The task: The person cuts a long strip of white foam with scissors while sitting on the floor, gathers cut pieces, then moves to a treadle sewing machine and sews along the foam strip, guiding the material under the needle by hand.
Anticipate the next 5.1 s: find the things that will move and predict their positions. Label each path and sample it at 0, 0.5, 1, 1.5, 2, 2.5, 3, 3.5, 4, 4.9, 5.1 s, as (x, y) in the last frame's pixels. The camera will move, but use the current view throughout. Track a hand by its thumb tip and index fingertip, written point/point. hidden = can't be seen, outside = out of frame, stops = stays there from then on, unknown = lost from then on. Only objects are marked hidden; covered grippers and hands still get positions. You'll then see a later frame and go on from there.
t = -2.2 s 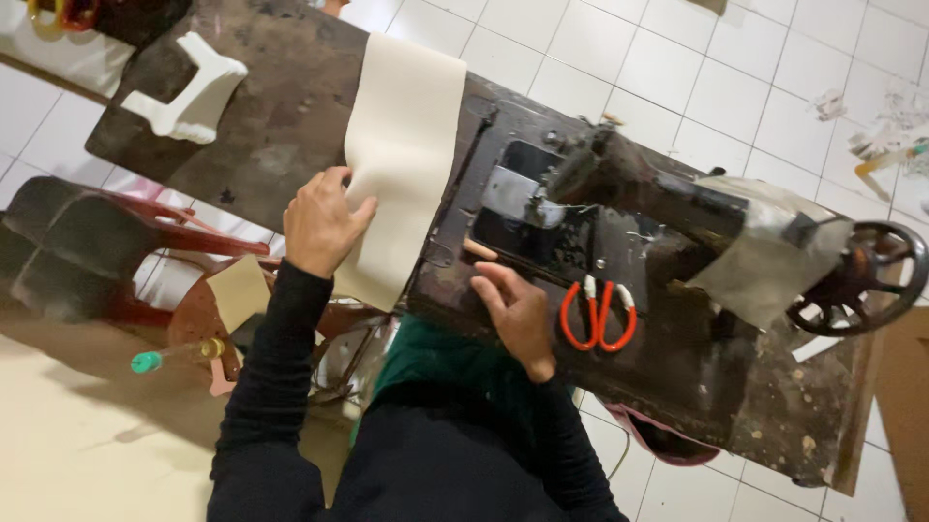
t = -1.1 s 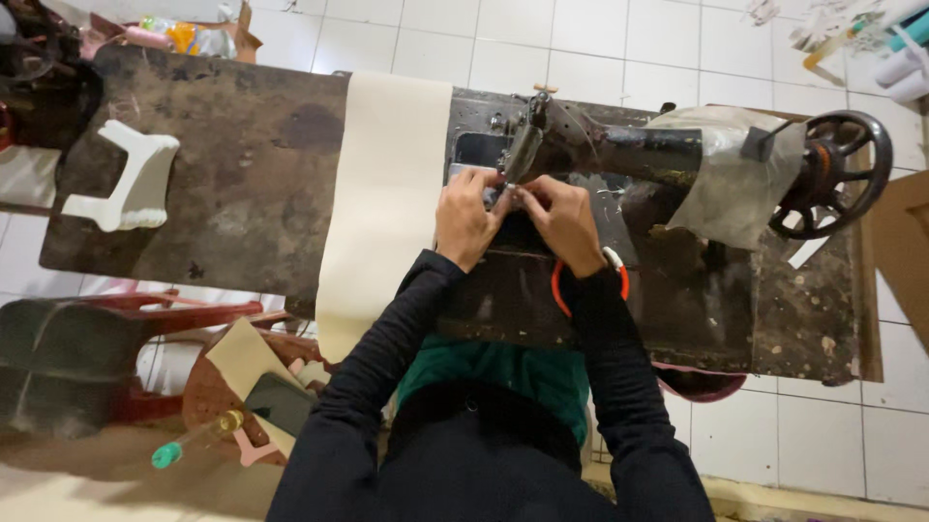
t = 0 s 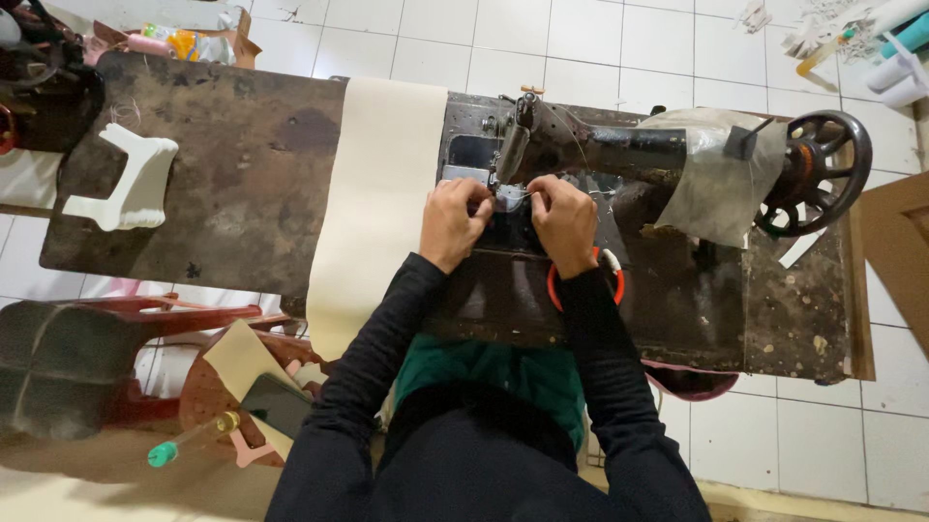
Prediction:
long cream foam strip: (374, 218) (381, 219) (480, 276) (499, 334) (458, 319) (483, 306) (448, 312) (403, 292) (415, 295) (451, 296) (462, 307)
left hand: (490, 201)/(483, 198) (365, 265)/(315, 229) (482, 412)/(497, 380) (477, 401)/(479, 387) (295, 353)/(255, 378) (313, 371)/(233, 406) (297, 300)/(254, 290) (394, 250)/(374, 237) (406, 248)/(344, 202) (451, 270)/(437, 227) (483, 271)/(478, 235)
right hand: (536, 189)/(534, 183) (476, 266)/(482, 238) (521, 263)/(528, 221) (508, 316)/(512, 287) (491, 332)/(474, 290) (408, 290)/(388, 216) (360, 247)/(369, 194) (448, 313)/(452, 296) (534, 266)/(545, 254) (547, 194)/(551, 193) (540, 118)/(526, 95)

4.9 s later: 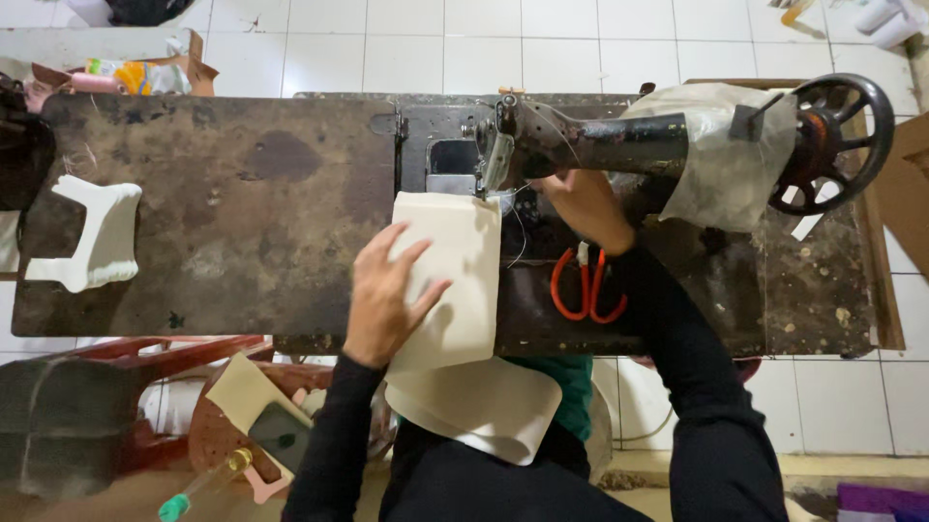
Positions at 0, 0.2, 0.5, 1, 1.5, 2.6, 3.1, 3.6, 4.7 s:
long cream foam strip: (450, 312) (464, 321) (464, 328) (465, 331) (463, 322) (471, 326) (440, 328) (460, 308) (504, 317)
oil bottle with green cap: (208, 483) (208, 483) (208, 483) (208, 483) (208, 483) (208, 483) (196, 487) (178, 481) (466, 358)
left hand: (447, 283)/(427, 240) (481, 279)/(471, 243) (477, 292)/(469, 259) (480, 283)/(462, 240) (480, 271)/(463, 227) (468, 281)/(445, 249) (181, 467)/(134, 515) (172, 453)/(102, 495) (462, 255)/(447, 205)
right hand: (538, 187)/(542, 185) (522, 111)/(504, 88) (500, 179)/(494, 164) (519, 193)/(524, 192) (537, 194)/(526, 189) (533, 219)/(546, 214) (375, 338)/(365, 310) (450, 302)/(445, 266) (464, 358)/(457, 333)

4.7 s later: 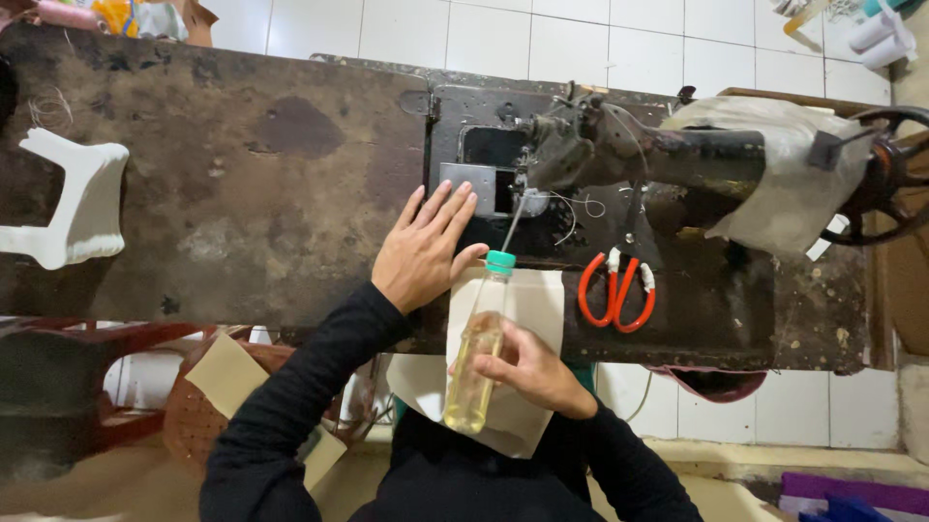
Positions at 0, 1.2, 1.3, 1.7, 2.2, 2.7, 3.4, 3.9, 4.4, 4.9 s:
long cream foam strip: (523, 326) (523, 326) (523, 326) (523, 326) (523, 326) (523, 326) (499, 339) (476, 312) (468, 299) (468, 300)
oil bottle with green cap: (478, 355) (483, 327) (487, 331) (468, 302) (116, 458) (180, 454) (166, 483) stops
stack of white U-shaped pieces: (83, 203) (83, 203) (83, 203) (83, 203) (83, 203) (83, 203) (83, 203) (83, 203) (91, 163) (175, 187)
left hand: (482, 250)/(469, 195) (473, 243)/(457, 201) (470, 242)/(458, 198) (437, 291)/(442, 246) (145, 440)/(104, 448) (192, 428)/(134, 465) (483, 305)/(454, 248) (441, 233)/(435, 204) (139, 174)/(86, 166) (202, 157)/(140, 137)
right hand: (479, 358)/(469, 330) (503, 319)/(469, 320) (499, 332)/(469, 325) (453, 344)/(476, 260) (277, 423)/(220, 369) (434, 341)/(416, 299) (527, 269)/(543, 240) (507, 282)/(508, 234) (511, 276)/(512, 222) (509, 275)/(510, 222)

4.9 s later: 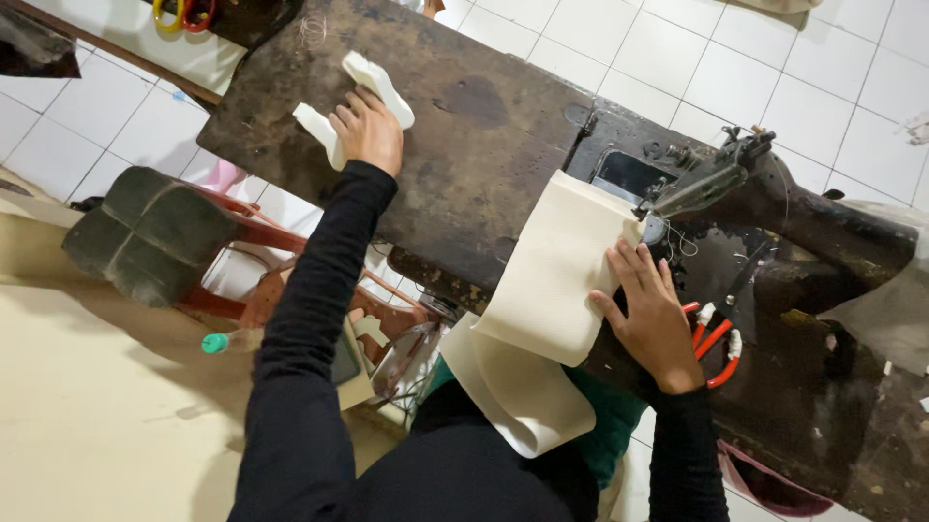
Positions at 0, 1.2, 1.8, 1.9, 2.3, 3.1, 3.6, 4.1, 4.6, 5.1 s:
long cream foam strip: (544, 304) (575, 318) (574, 309) (567, 311) (559, 313) (546, 293) (537, 282) (516, 262) stops
stack of white U-shaped pieces: (360, 116) (371, 132) stops
white U-shaped piece: hidden (588, 260) (594, 261) (591, 264) (590, 267) (589, 249) (587, 239) (582, 217) (599, 225) (587, 221)
left hand: (383, 105)/(353, 72) (589, 249)/(593, 202) (578, 247)/(607, 223) (581, 246)/(604, 231) (587, 255)/(603, 239) (598, 255)/(610, 230) (589, 251)/(605, 229) (571, 232)/(595, 221) stops
right hand: (592, 296)/(613, 249) (639, 314)/(656, 280) (605, 300)/(617, 251) (605, 299)/(618, 251) (605, 300)/(623, 248) outside outside (713, 157)/(688, 146) (655, 231)/(671, 243) (669, 227)/(680, 196)

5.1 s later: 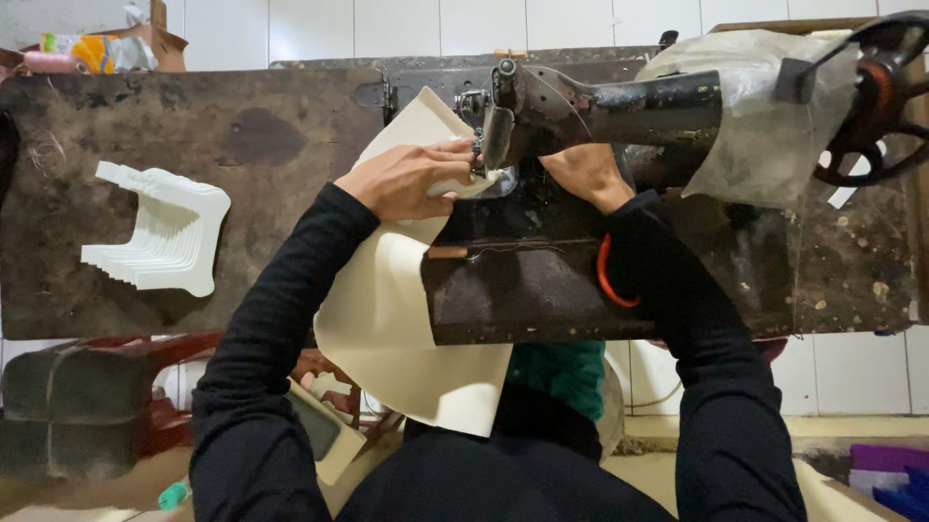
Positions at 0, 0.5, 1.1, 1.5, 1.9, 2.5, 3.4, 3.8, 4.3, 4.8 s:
long cream foam strip: (380, 290) (376, 291) (378, 285) (378, 283) (376, 285) (413, 294) (462, 308) (463, 309) (463, 302) (456, 298)
white U-shaped piece: (453, 188) (453, 190) (449, 190) (449, 191) (447, 196) (455, 222) (478, 200) (480, 205) (482, 203) (475, 193)
left hand: (449, 204)/(459, 186) (452, 204)/(459, 187) (455, 205)/(462, 184) (457, 204)/(462, 184) (452, 212)/(458, 192) (471, 214)/(467, 189) (482, 233)/(496, 203) (489, 244)/(491, 208) (488, 249)/(493, 212) (481, 239)/(483, 203)
right hand: (541, 145)/(534, 110) (538, 141)/(539, 114) (519, 132)/(514, 110) (541, 130)/(532, 114) (541, 134)/(531, 117) (542, 130)/(532, 105) (494, 286)/(511, 210) (504, 276)/(515, 208) (508, 207)/(495, 184) (507, 206)/(495, 186)

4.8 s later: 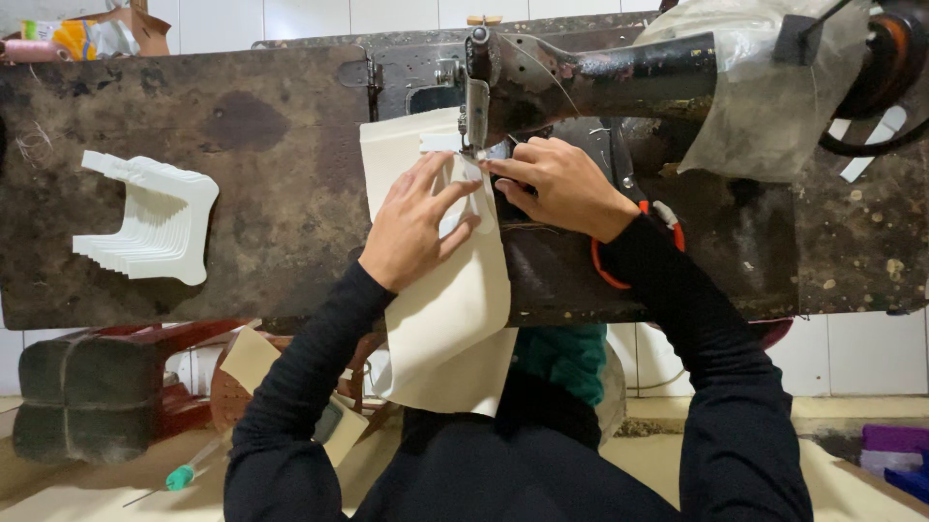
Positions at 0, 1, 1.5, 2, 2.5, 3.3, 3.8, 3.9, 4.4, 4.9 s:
long cream foam strip: (450, 283) (425, 261) (418, 249) (411, 245) (470, 248) (505, 244) (508, 240) (506, 238) (447, 231) (463, 224)
white U-shaped piece: (467, 174) (453, 127) (457, 118) (452, 106) (436, 102) (419, 123) (422, 115) (423, 108) (456, 116) (456, 105)
black sewing machine handwheel: (888, 70) (888, 70) (888, 70) (888, 70) (888, 70) (888, 70) (888, 70) (894, 61) (912, 59) (912, 60)
left hand: (474, 221)/(475, 185) (460, 181)/(446, 144) (451, 166)/(456, 142) (444, 149)/(454, 138) (449, 173)/(445, 146) (455, 185)/(447, 155) (450, 179)/(448, 147) (448, 175)/(449, 144) (432, 141)/(425, 101) (262, 203)/(227, 191)
right hand: (501, 187)/(488, 166) (500, 184)/(485, 164) (528, 124)/(524, 105) (519, 127)/(518, 122) (521, 125)/(512, 109) (520, 125)/(514, 105) (820, 83)/(809, 99) (919, 22)/(910, 38) (911, 109)/(898, 122) (520, 41)/(498, 37)

